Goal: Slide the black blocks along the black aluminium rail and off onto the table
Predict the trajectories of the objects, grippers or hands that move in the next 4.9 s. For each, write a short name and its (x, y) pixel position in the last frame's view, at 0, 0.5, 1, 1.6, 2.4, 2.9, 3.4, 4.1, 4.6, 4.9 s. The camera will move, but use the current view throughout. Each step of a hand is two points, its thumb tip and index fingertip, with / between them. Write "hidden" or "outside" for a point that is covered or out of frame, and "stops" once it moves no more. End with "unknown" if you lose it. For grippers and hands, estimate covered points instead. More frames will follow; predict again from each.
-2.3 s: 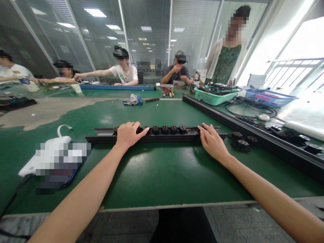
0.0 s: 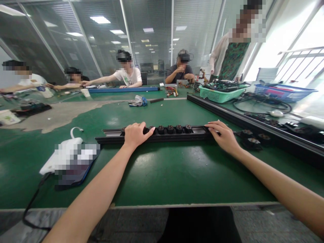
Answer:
left hand: (153, 129)/(144, 130) (153, 128)/(145, 129) (153, 128)/(145, 129) (154, 129)/(145, 130) (154, 128)/(145, 129) (153, 129)/(145, 130) (152, 128)/(145, 130) (150, 125)/(145, 130) stops

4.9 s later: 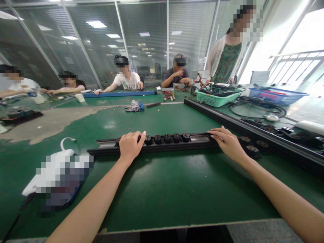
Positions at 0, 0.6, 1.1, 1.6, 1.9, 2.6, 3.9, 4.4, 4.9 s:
black socket block: (215, 136) (216, 136) (217, 136) (219, 136) (220, 135) (225, 135) (228, 135) (232, 135) (236, 134)
right hand: (213, 136)/(206, 133) (214, 135)/(208, 133) (216, 135)/(210, 133) (218, 134)/(212, 133) (219, 135)/(214, 133) (224, 134)/(217, 133) (227, 134)/(221, 132) (231, 134)/(224, 132) (233, 132)/(228, 129)

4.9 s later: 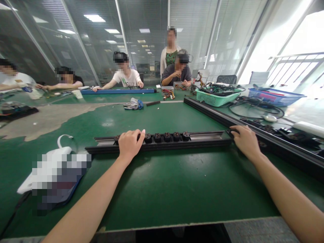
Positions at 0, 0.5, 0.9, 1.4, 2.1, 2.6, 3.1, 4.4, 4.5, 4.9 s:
black socket block: (235, 134) (242, 135) stops
right hand: (233, 132)/(228, 129) (240, 135)/(234, 132) (206, 138)/(198, 128) (183, 136)/(180, 137) (186, 137)/(179, 133) (187, 137)/(179, 134) (188, 137)/(180, 134) (191, 136)/(183, 135) stops

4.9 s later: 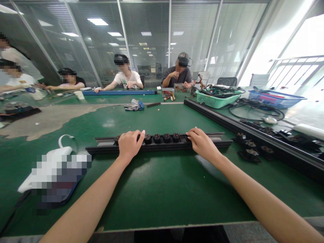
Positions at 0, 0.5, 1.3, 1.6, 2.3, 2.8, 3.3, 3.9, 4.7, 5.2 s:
black socket block: (191, 138) (193, 138) (194, 138) (195, 138) (196, 138) (198, 138) (199, 138) (202, 137) (205, 137) (207, 137)
right hand: (191, 137)/(184, 137) (192, 137)/(186, 138) (193, 137)/(188, 139) (194, 137)/(189, 139) (196, 136)/(191, 138) (197, 136)/(194, 138) (199, 136)/(195, 138) (202, 135)/(198, 137) (206, 135)/(202, 137) (207, 136)/(203, 137)

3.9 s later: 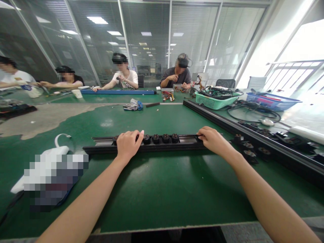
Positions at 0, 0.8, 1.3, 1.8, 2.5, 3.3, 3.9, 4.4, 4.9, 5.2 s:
black socket block: (201, 138) (204, 138) (206, 138) (208, 137) (208, 137) (209, 137) (209, 137) stops
right hand: (201, 136)/(197, 138) (204, 136)/(200, 138) (206, 137)/(202, 138) (208, 136)/(204, 137) (207, 137)/(203, 136) (209, 137)/(205, 136) (209, 137)/(205, 136) stops

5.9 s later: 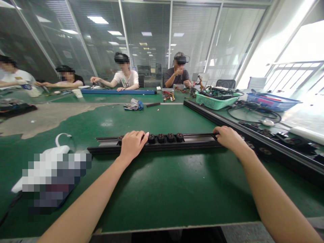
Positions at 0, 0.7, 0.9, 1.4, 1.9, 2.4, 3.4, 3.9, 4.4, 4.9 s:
black socket block: (217, 136) (219, 136) (220, 136) (222, 136) (223, 136) (227, 135) (229, 135) (233, 136) (236, 134) (234, 139)
right hand: (217, 135)/(213, 133) (219, 135)/(215, 133) (221, 135)/(217, 133) (223, 135)/(217, 133) (224, 135)/(218, 132) (228, 135)/(223, 132) (230, 135)/(225, 132) (231, 135)/(228, 133) (234, 132)/(231, 130) (230, 135)/(223, 133)

